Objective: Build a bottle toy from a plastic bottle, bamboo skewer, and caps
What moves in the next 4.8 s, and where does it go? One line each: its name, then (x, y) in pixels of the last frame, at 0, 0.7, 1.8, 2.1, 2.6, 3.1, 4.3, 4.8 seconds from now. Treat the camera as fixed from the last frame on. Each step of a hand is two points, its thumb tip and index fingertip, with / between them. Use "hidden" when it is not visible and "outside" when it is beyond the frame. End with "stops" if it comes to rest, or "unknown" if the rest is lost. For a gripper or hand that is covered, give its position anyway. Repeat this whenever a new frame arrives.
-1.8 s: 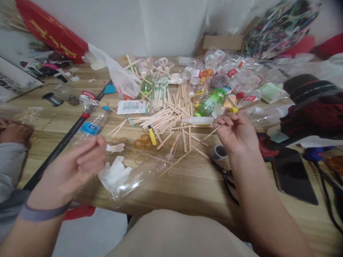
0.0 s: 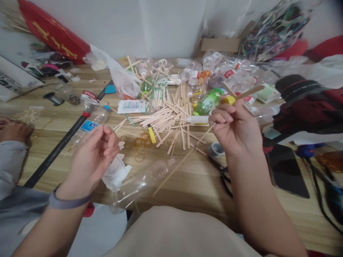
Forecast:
bamboo skewer with yellow cap and crossed-stick propeller: (214, 124) (211, 112) (198, 115) (195, 118) (194, 119) (203, 120) (193, 122) (190, 123)
left hand: (114, 128)/(111, 140) (104, 117)/(98, 140) (173, 134)/(169, 143) (168, 133)/(167, 138) (168, 135)/(165, 141) (122, 112)/(116, 119) (169, 140)/(172, 138) (171, 134)/(171, 142)
right hand: (224, 94)/(236, 105) (232, 90)/(229, 99) (212, 95)/(212, 103) (210, 97)/(208, 104) (207, 98)/(206, 106) (220, 96)/(219, 104) (206, 102)/(207, 107) (199, 100)/(201, 109)

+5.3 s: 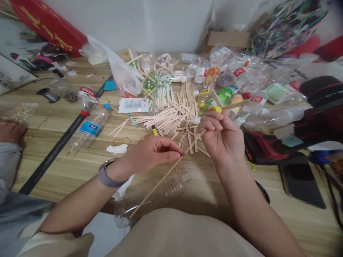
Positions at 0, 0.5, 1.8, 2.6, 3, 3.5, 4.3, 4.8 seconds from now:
bamboo skewer with yellow cap and crossed-stick propeller: (204, 131) (204, 132) (207, 132) (207, 131) (217, 124) (210, 131) (226, 124) (233, 120)
left hand: (182, 158)/(182, 158) (190, 158)/(183, 160) (188, 162)/(182, 164) (186, 167)/(181, 174) (184, 182)/(183, 190) (150, 151)/(148, 156) (133, 190)/(133, 195) (143, 173)/(140, 180)
right hand: (215, 103)/(224, 113) (219, 107)/(226, 114) (223, 105)/(231, 114) (226, 105)/(233, 113) (240, 99)/(242, 110) (227, 105)/(234, 113) (260, 102)/(260, 109) (264, 102)/(267, 107)

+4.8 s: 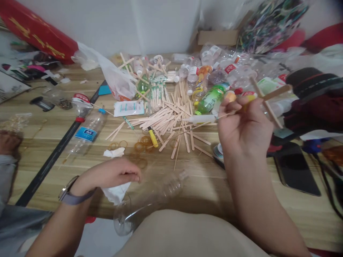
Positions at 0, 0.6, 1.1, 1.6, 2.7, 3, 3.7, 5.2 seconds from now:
bamboo skewer with yellow cap and crossed-stick propeller: (223, 116) (216, 122) (212, 120) (222, 116) (225, 115) (223, 119) stops
left hand: (140, 175)/(138, 183) (135, 136)/(137, 142) (175, 145)/(179, 130) (166, 158)/(172, 176) (158, 160)/(153, 170) (142, 129)/(140, 145) (141, 126)/(138, 138) (137, 125)/(132, 138)
right hand: (251, 97)/(253, 102) (235, 104)/(240, 102) (234, 105)/(235, 100) (248, 98)/(246, 100) (253, 96)/(254, 100) (248, 93)/(248, 95) (245, 93)/(249, 97) (244, 88)/(252, 93)

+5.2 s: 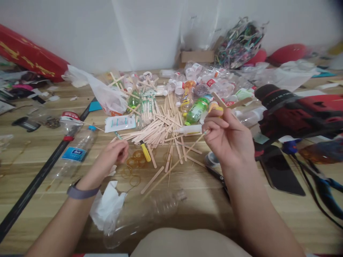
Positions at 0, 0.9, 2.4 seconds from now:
bamboo skewer with yellow cap and crossed-stick propeller: (205, 133) (218, 119) (211, 132)
left hand: (127, 142)/(123, 156) (143, 171)/(131, 179) (136, 156)/(135, 146)
right hand: (220, 104)/(226, 109) (237, 100)/(240, 108) (217, 111)/(218, 113)

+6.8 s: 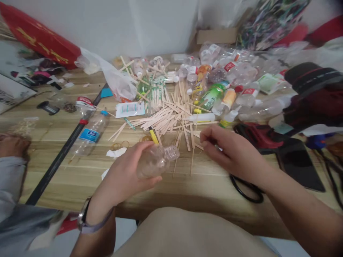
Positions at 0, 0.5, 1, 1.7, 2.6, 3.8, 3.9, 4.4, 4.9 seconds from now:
clear unlabelled plastic bottle: (151, 163) (158, 160) (160, 160) (164, 157) (158, 155) (161, 158) (162, 158) (162, 157) (167, 158)
thin rubber band: (200, 141) (205, 145) (196, 148) hidden hidden (178, 142) (180, 142) (181, 136) (179, 144)
left hand: (154, 174)/(153, 144) (160, 168)/(157, 145) (162, 168)/(158, 144) (167, 169)/(159, 140) (163, 166)/(153, 140) (164, 168)/(156, 143) (164, 167)/(156, 142) (165, 165)/(156, 141) (172, 166)/(160, 140)
right hand: (203, 142)/(205, 147) (209, 146)/(210, 151) (200, 146)/(200, 150) (179, 136)/(172, 140) (180, 132)/(160, 121) (188, 143)/(181, 144) (191, 141)/(185, 141) (199, 136)/(185, 131) (193, 144)/(184, 146)

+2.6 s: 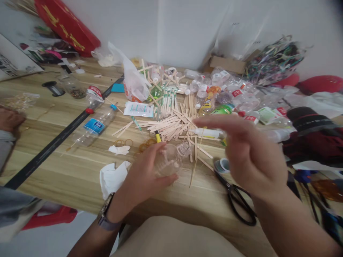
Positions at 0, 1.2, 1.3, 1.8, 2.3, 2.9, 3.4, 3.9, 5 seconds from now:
clear unlabelled plastic bottle: (168, 160) (171, 164) (171, 164) (173, 163) (179, 165) (181, 162) (174, 172) (181, 165) (188, 160)
thin rubber band: hidden (197, 152) (199, 152) (208, 147) (203, 154) (205, 141) (205, 140) hidden hidden
left hand: (171, 172)/(165, 144) (172, 174)/(169, 147) (171, 173)/(168, 147) (173, 171)/(170, 146) (181, 174)/(176, 146) (190, 181)/(180, 145) (194, 169)/(192, 152) (193, 156)/(199, 148) (203, 184)/(190, 140)
right hand: (219, 144)/(193, 129) (207, 154)/(200, 154) (211, 153)/(205, 152) (225, 150)/(214, 143) (218, 157)/(206, 157) (224, 150)/(209, 144) (217, 137)/(220, 135) (224, 126)/(214, 130) (213, 154)/(212, 148)

